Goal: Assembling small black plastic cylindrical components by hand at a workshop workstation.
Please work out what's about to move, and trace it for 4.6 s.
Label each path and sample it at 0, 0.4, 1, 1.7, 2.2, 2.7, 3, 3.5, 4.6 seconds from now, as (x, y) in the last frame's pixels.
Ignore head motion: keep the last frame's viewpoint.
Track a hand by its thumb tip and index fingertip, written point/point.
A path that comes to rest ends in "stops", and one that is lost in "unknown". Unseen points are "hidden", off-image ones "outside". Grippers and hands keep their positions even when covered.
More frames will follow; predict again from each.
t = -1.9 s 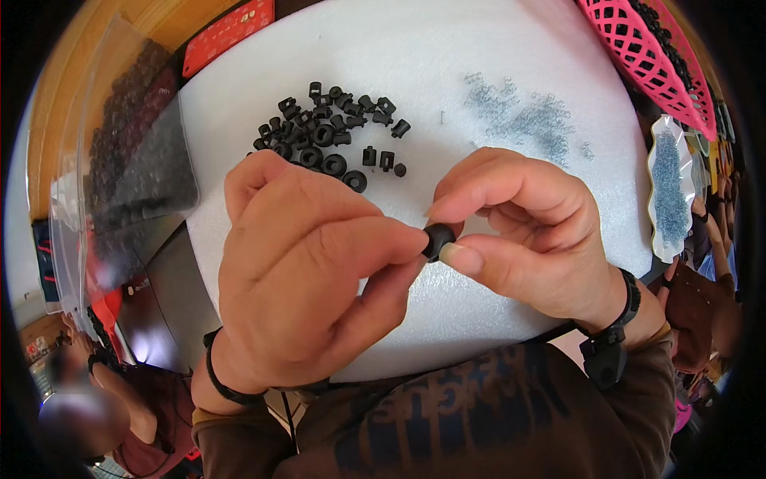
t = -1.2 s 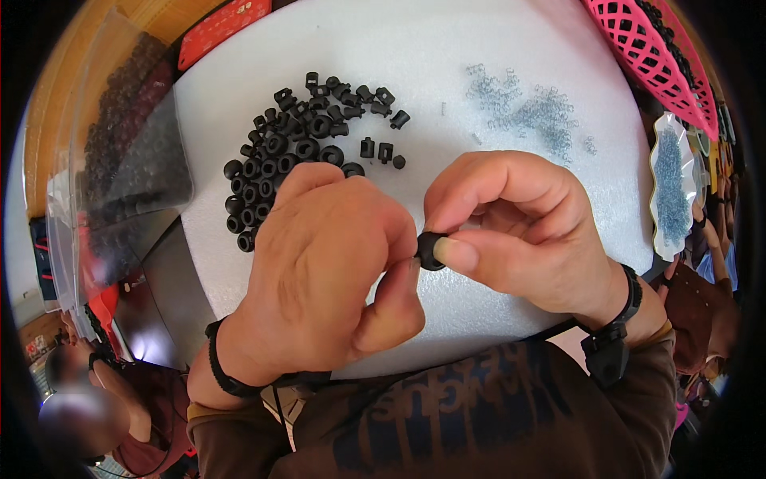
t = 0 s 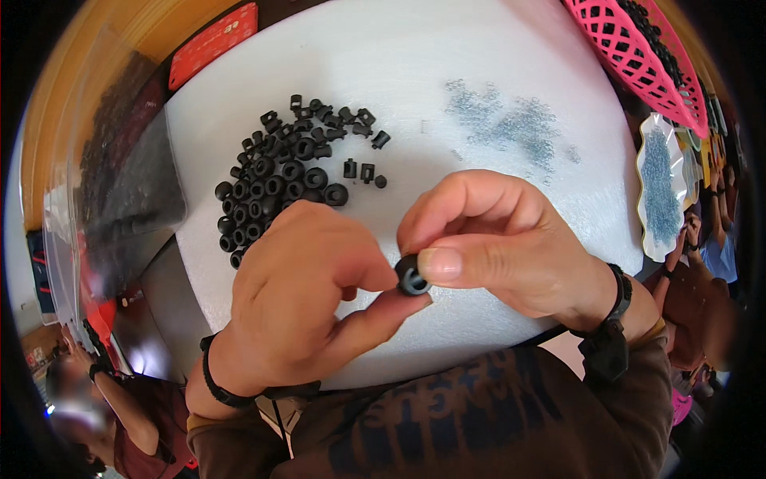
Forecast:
black round cord-lock housing: (412, 275) (413, 276) (420, 285) (417, 277) (433, 286) hidden hidden hidden hidden
left hand: (408, 297)/(380, 285) (412, 292)/(387, 286) (414, 300)/(390, 293) (418, 295)/(396, 285) (395, 313)/(376, 294) (388, 273)/(377, 264) (392, 277)/(386, 269) (420, 317)/(426, 303) (414, 316)/(418, 303)
right hand: (440, 264)/(424, 242) (439, 264)/(419, 243) (452, 266)/(419, 254) (440, 264)/(413, 251) (451, 267)/(434, 254) (563, 447)/(534, 446) (549, 464)/(531, 463) (546, 475)/(541, 457) (572, 411)/(552, 393)

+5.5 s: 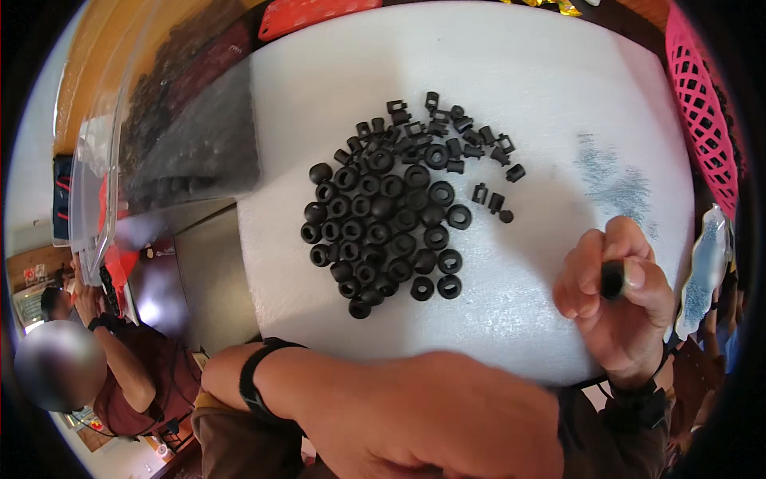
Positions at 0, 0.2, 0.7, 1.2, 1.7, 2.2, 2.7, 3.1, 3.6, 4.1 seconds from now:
black round cord-lock housing: (612, 279) (607, 271) (556, 336) hidden hidden hidden (599, 310) (553, 306) (546, 329) hidden
black slotted plunger: hidden (534, 297) (505, 246) (511, 233) (517, 221) (522, 208) stops
small metal spring: hidden hidden hidden hidden hidden hidden (511, 283) (538, 304) hidden hidden
left hand: outside (497, 326)/(529, 280) (479, 262)/(513, 234) (526, 237)/(567, 211) (595, 238)/(623, 232) (624, 270)/(626, 259) (502, 299)/(529, 258) (512, 311)/(539, 272) (500, 322)/(548, 272) (511, 376)/(562, 342)
right hand: (634, 264)/(614, 257) (633, 254)/(609, 252) (572, 330)/(553, 298) (491, 437)/(461, 431) (492, 455)/(475, 454) (500, 457)/(479, 457) (620, 298)/(580, 296) (582, 291)/(551, 268) (573, 306)/(546, 284) (560, 389)/(520, 371)

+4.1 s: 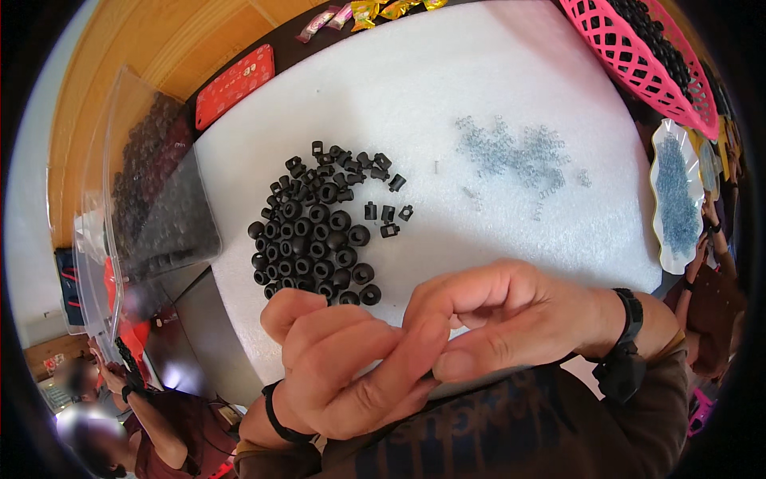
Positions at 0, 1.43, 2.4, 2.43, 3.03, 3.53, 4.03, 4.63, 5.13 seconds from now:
black round cord-lock housing: hidden (431, 290) (438, 287) (439, 287) (446, 293) (447, 302) (443, 288) (436, 308) (432, 308)
black slotted plunger: (371, 211) (403, 282) (414, 289) (412, 289) (425, 295) (429, 300) hidden hidden hidden
left hand: (426, 364)/(436, 323) (385, 296)/(394, 256) (399, 298)/(408, 256) (400, 298)/(407, 255) (399, 300)/(406, 264) (398, 305)/(414, 267) (406, 304)/(420, 259) (416, 301)/(418, 277) (417, 301)/(416, 275)
right hand: (450, 370)/(398, 356) (450, 295)/(421, 285) (443, 317)/(437, 290) (443, 317)/(437, 290) (447, 322)/(443, 291) (439, 313)/(446, 290) (446, 309)/(437, 294) (452, 317)/(431, 312) (453, 315)/(423, 304)

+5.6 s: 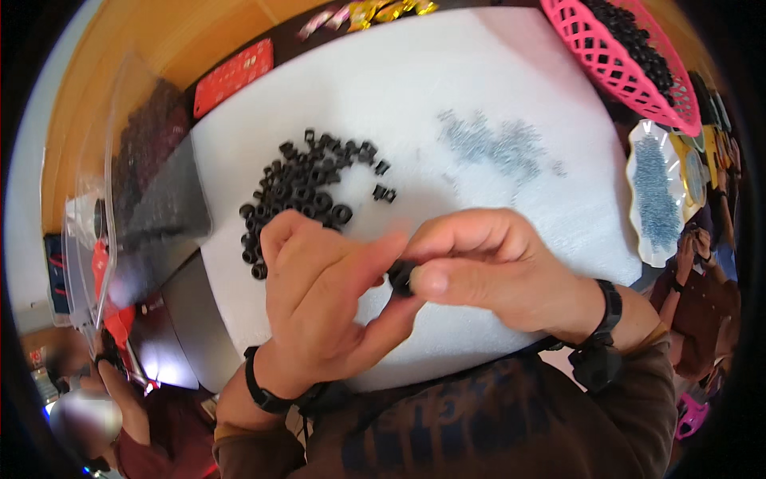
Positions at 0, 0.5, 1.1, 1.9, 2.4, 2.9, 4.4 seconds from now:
black round cord-lock housing: (403, 277) (370, 292) (612, 3) hidden hidden hidden hidden
left hand: (399, 285)/(400, 239) (342, 276)/(344, 265) (287, 289)/(292, 278) (347, 206)/(362, 191) (358, 223)/(365, 200) (371, 179)/(381, 160) (428, 268)/(439, 241)
right hand: (427, 274)/(399, 270) (397, 294)/(376, 300) (635, 25)/(601, 9) (458, 167)/(425, 195) (451, 183)/(421, 208) unknown

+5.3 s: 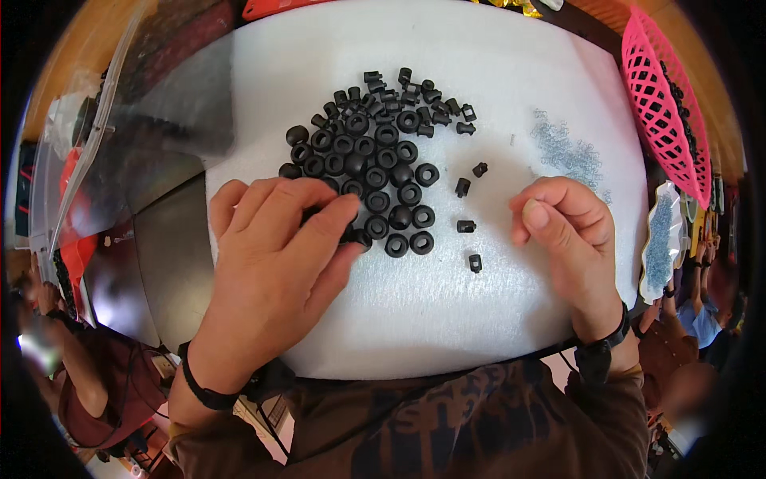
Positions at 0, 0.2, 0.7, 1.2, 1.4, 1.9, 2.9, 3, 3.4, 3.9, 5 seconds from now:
black round cord-lock housing: (408, 121) (408, 121) (408, 121) (408, 121) (408, 121) (408, 121) (469, 174) (496, 204) (534, 235) (514, 369) (503, 377)
pile of black plastic parts: (365, 162) (365, 162) (376, 158) (363, 151) (360, 157) (411, 121) stops
left hand: (333, 248)/(348, 207) (313, 236)/(325, 198) (364, 259)/(396, 206) (361, 264)/(381, 218) (339, 251)/(351, 215) (394, 138)/(414, 119) (447, 188)/(478, 156) (467, 218)/(512, 179) (503, 262)/(552, 202) (495, 210)/(508, 152) (547, 190)/(569, 184)
right hand: (530, 211)/(514, 206) (524, 220)/(508, 215) (458, 277)/(445, 212) (414, 203)/(400, 98) (433, 209)/(420, 105) (532, 207)/(509, 153) (555, 224)/(527, 203) (561, 218)/(530, 197) (586, 223)/(543, 210) (537, 373)/(509, 363) (527, 385)/(494, 374)

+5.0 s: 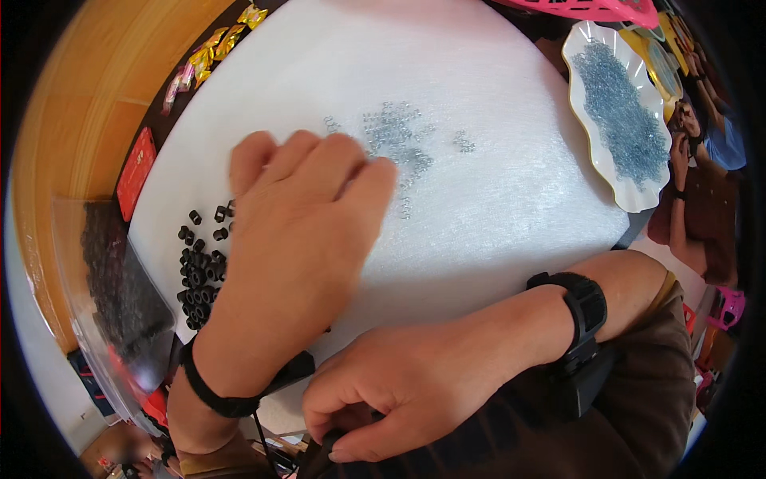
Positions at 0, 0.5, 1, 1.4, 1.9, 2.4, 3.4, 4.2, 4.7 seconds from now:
black round cord-lock housing: (334, 442) (332, 441) (339, 439) (328, 425) (312, 402) (292, 370) (297, 420) (299, 412) (285, 376)
small metal spring: hidden hidden hidden hidden hidden (227, 318) hidden (306, 411) (290, 369)
left hand: (363, 206)/(382, 179) (395, 175)/(418, 156) (335, 203)/(345, 193) (406, 285)/(429, 274) (518, 291)/(520, 281) (235, 333)/(223, 310) (320, 418)/(296, 415) (311, 354)/(292, 333) (335, 351)/(330, 338)
right hand: (343, 454)/(338, 436) (342, 452)/(333, 433) (348, 446)/(344, 433) (342, 449)/(345, 431) (368, 473)/(353, 461) (320, 388)/(289, 359) (317, 426)/(292, 410) (303, 425)/(307, 418) (294, 363)/(287, 374)

